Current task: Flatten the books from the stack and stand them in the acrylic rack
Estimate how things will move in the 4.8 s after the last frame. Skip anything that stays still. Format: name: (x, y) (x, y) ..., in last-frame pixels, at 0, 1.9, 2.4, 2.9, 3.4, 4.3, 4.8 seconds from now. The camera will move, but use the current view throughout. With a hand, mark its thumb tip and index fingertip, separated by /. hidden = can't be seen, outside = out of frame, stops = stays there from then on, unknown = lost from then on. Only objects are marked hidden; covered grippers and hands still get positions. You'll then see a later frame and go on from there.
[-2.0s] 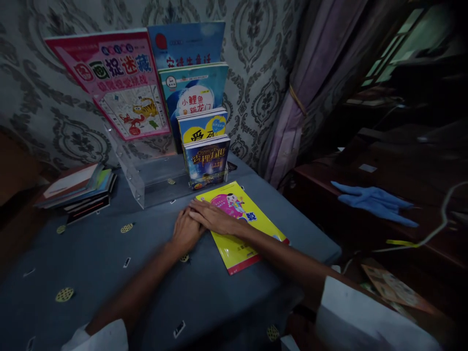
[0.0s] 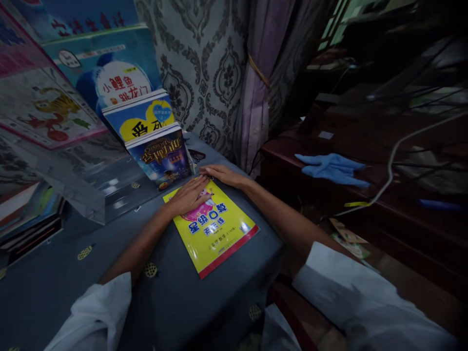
left hand: (212, 196)/(210, 180) (253, 243)/(257, 229) (235, 235)/(240, 223) (188, 205)/(186, 190) (172, 192)/(177, 182) (189, 208)/(186, 192) (206, 199)/(200, 182)
right hand: (203, 169)/(195, 170) (196, 170)/(201, 176) (201, 172)/(197, 172) (199, 175)/(197, 177) (168, 227)/(165, 206) (220, 243)/(218, 213) (225, 240)/(224, 210)

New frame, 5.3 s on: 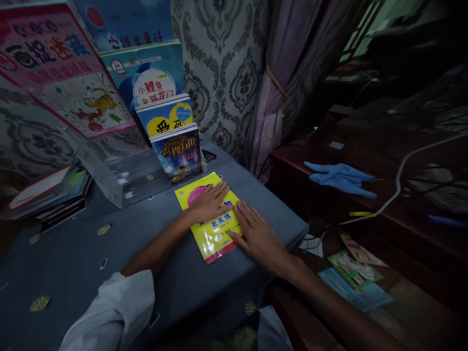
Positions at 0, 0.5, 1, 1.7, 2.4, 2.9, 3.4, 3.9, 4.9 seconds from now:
left hand: (232, 205)/(230, 188) (224, 232)/(225, 211) (210, 220)/(211, 206) (184, 205)/(183, 195) (185, 205)/(183, 194) (185, 204)/(183, 194) (185, 204)/(184, 194) (207, 191)/(208, 181) (214, 182)/(217, 174)
right hand: (229, 232)/(230, 206) (228, 232)/(230, 208) (216, 211)/(209, 206) (182, 201)/(172, 194) (183, 201)/(178, 193) (193, 193)/(191, 184) (211, 183)/(207, 176) (212, 183)/(207, 176) (219, 189)/(212, 178)

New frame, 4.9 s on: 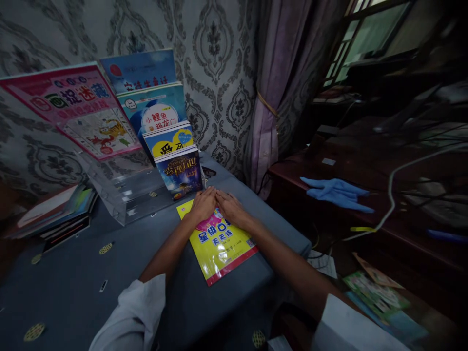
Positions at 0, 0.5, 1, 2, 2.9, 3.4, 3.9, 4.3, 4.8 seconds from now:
left hand: (214, 199)/(217, 191) (217, 198)/(220, 191) (220, 203)/(223, 195) (225, 209)/(228, 200) (220, 200)/(223, 193) (226, 209)/(229, 200) (236, 225)/(239, 213) (242, 235)/(247, 223) (251, 248)/(257, 235)
right hand: (219, 205)/(212, 194) (223, 209)/(215, 199) (225, 211)/(216, 201) (235, 225)/(226, 213) (236, 224)/(227, 212) (243, 232)/(232, 219) (254, 241)/(241, 230) (259, 246)/(247, 237) (261, 248)/(252, 243)

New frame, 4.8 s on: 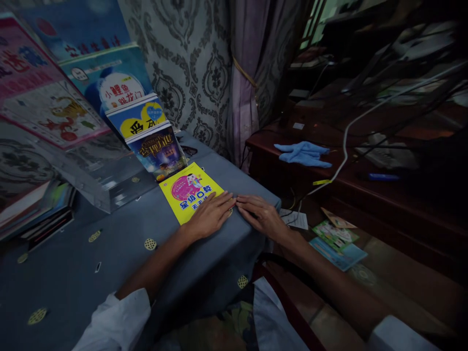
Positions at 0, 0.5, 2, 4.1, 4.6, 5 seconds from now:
yellow math workbook: (195, 199) (195, 199) (195, 199) (202, 214) (151, 234) (92, 218)
left hand: (231, 211)/(236, 200) (231, 212)/(236, 209) (185, 251)/(196, 238) (172, 190)/(174, 190) (107, 200)/(129, 199) (38, 235)/(74, 221)
right hand: (239, 209)/(231, 207) (235, 204)/(223, 196) (217, 226)/(207, 217) (197, 200)/(196, 187) (166, 206)/(169, 201) (117, 196)/(124, 190)

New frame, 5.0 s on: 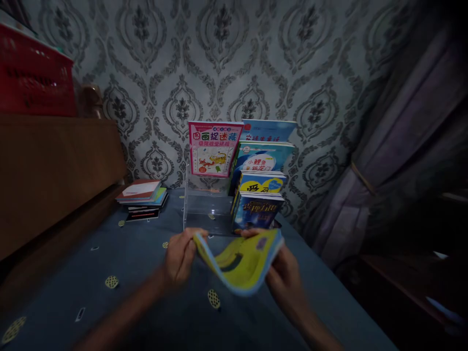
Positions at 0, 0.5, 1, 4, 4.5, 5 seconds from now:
yellow math workbook: (238, 259) (208, 282) (196, 239) (214, 123) (211, 128) (214, 142)
left hand: (195, 241)/(205, 242) (187, 258)/(193, 265) (169, 239)/(173, 229) (199, 133)/(197, 131) (197, 139)/(194, 133) unknown
right hand: (251, 248)/(245, 241) (228, 277)/(216, 273) (216, 244)/(209, 241) (222, 165)/(220, 165) (225, 165)/(222, 166) (229, 132)/(225, 135)

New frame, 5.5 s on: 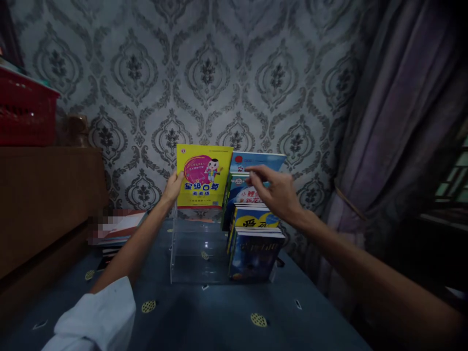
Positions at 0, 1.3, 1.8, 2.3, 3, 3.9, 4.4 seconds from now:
reddish-brown book with white cover panel: (118, 226) (120, 225) (117, 231) (107, 298) outside outside outside
left hand: (186, 170)/(187, 173) (134, 236)/(128, 227) (121, 243)/(122, 242) (101, 340)/(113, 328) outside (206, 334)/(202, 308) (201, 323)/(203, 311)
right hand: (250, 175)/(241, 171) (211, 318)/(203, 323) (211, 320)/(203, 323) (212, 327)/(204, 326) (223, 318)/(213, 314) (214, 323)/(200, 304) (211, 332)/(199, 308)

